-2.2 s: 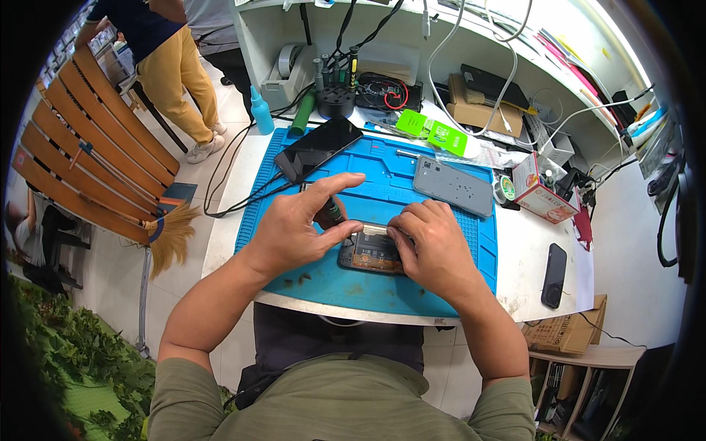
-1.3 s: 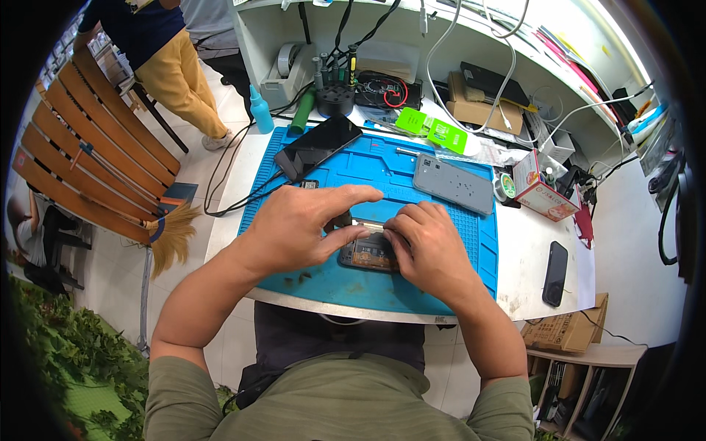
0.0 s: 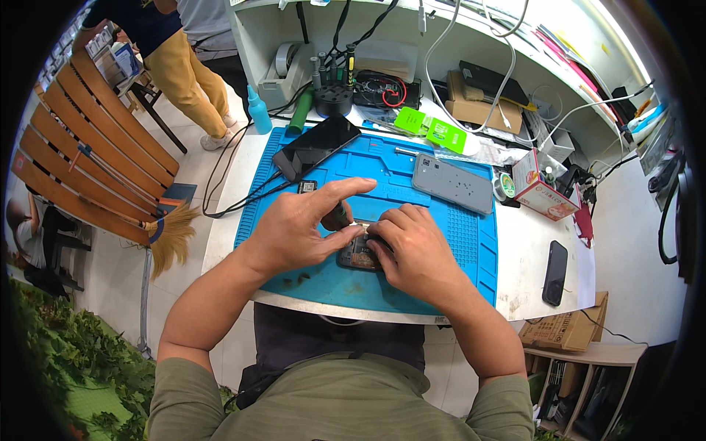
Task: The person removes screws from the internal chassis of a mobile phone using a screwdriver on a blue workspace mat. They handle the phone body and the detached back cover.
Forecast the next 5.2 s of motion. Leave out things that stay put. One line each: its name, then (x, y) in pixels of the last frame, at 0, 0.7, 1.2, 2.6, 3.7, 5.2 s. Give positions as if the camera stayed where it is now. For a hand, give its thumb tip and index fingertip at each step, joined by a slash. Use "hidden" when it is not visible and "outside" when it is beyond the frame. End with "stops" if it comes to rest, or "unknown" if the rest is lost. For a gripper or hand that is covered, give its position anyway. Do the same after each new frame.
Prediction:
green and black screwdriver: (336, 215) (334, 212) (325, 206) (349, 205) (338, 208) (335, 210)
left hand: (351, 234)/(365, 185) (351, 231)/(362, 179) (347, 222)/(352, 170) (356, 226)/(388, 189) (355, 227)/(378, 182) (349, 229)/(370, 184)
right hand: (376, 246)/(376, 235) (372, 250)/(374, 237) (412, 209)/(416, 206) (372, 273)/(369, 222) (372, 275)/(368, 222) (377, 225)/(364, 214)

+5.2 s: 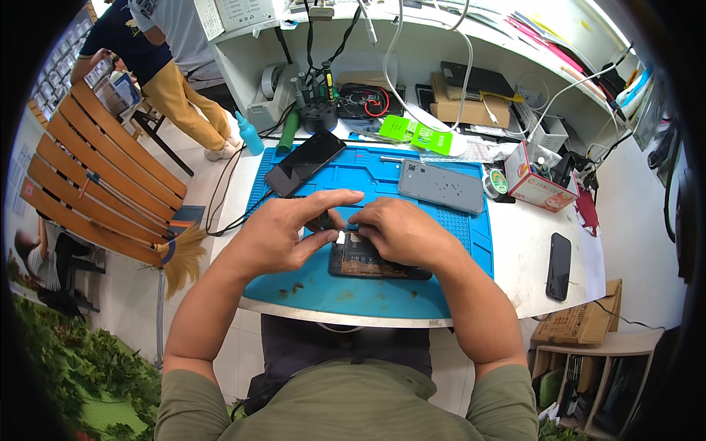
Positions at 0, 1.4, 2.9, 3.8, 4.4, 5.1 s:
green and black screwdriver: (321, 222) (306, 198) (325, 200) (322, 202) stops
left hand: (337, 239)/(352, 194) (333, 216)/(317, 154) (344, 216)/(353, 177) (339, 224)/(349, 178) (330, 225)/(344, 175) (336, 226)/(339, 165)
right hand: (367, 233)/(356, 224) (354, 236)/(356, 227) (391, 198)/(391, 189) (364, 225)/(364, 220) (364, 227)/(363, 222) (357, 237)/(354, 227)

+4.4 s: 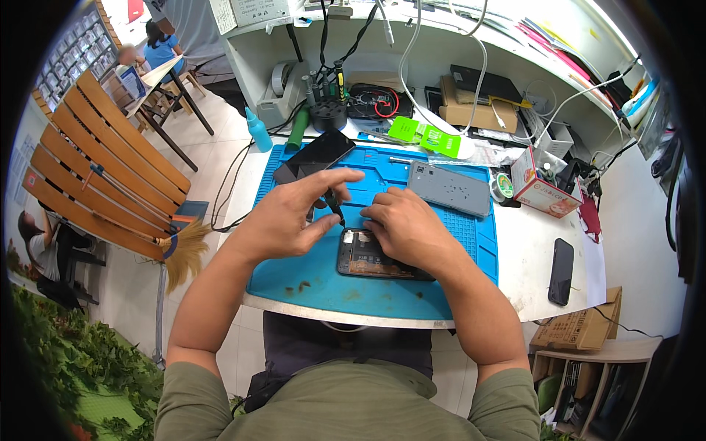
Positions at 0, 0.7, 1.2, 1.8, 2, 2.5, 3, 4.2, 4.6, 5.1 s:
left hand: (339, 223)/(355, 175) (345, 225)/(350, 164) (345, 215)/(335, 155) (350, 219)/(346, 164) (349, 219)/(345, 164) (355, 219)/(373, 181) (348, 215)/(362, 176) (354, 222)/(370, 185) (351, 221)/(359, 173) (349, 216)/(348, 172)
right hand: (371, 227)/(370, 222) (364, 237)/(361, 226) (404, 196)/(410, 197) (446, 181)/(445, 177) (444, 179)/(443, 177) (442, 179)/(439, 176) (443, 171)/(441, 170) (376, 221)/(370, 212) (372, 229)/(369, 219) (371, 227)/(366, 220)

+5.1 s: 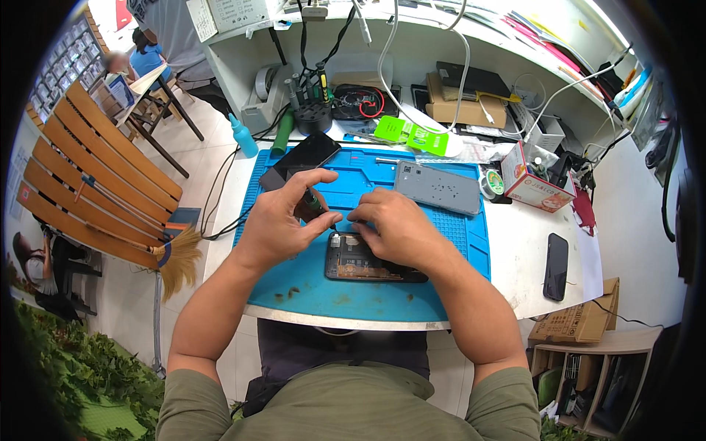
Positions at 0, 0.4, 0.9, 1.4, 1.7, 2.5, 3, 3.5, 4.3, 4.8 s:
green and black screwdriver: (313, 205) (314, 206) (318, 210) (328, 208) (326, 209) (313, 192) (238, 155) (311, 175) (315, 182) (315, 182)
left hand: (335, 220)/(332, 175) (336, 220)/(330, 173) (337, 226)/(339, 179) (341, 227)/(358, 180) (339, 227)/(355, 173) (336, 208)/(321, 148) (261, 151)/(229, 117) (328, 185)/(327, 170) (358, 287)/(369, 245) (361, 278)/(368, 243)
right hand: (359, 230)/(353, 223) (359, 231)/(354, 225) (360, 231)/(354, 225) (360, 231)/(354, 226) (360, 232)/(354, 225) (348, 236)/(347, 228) (456, 186)/(457, 182) (393, 257)/(390, 207) (389, 281)/(388, 240) (385, 279)/(387, 240)

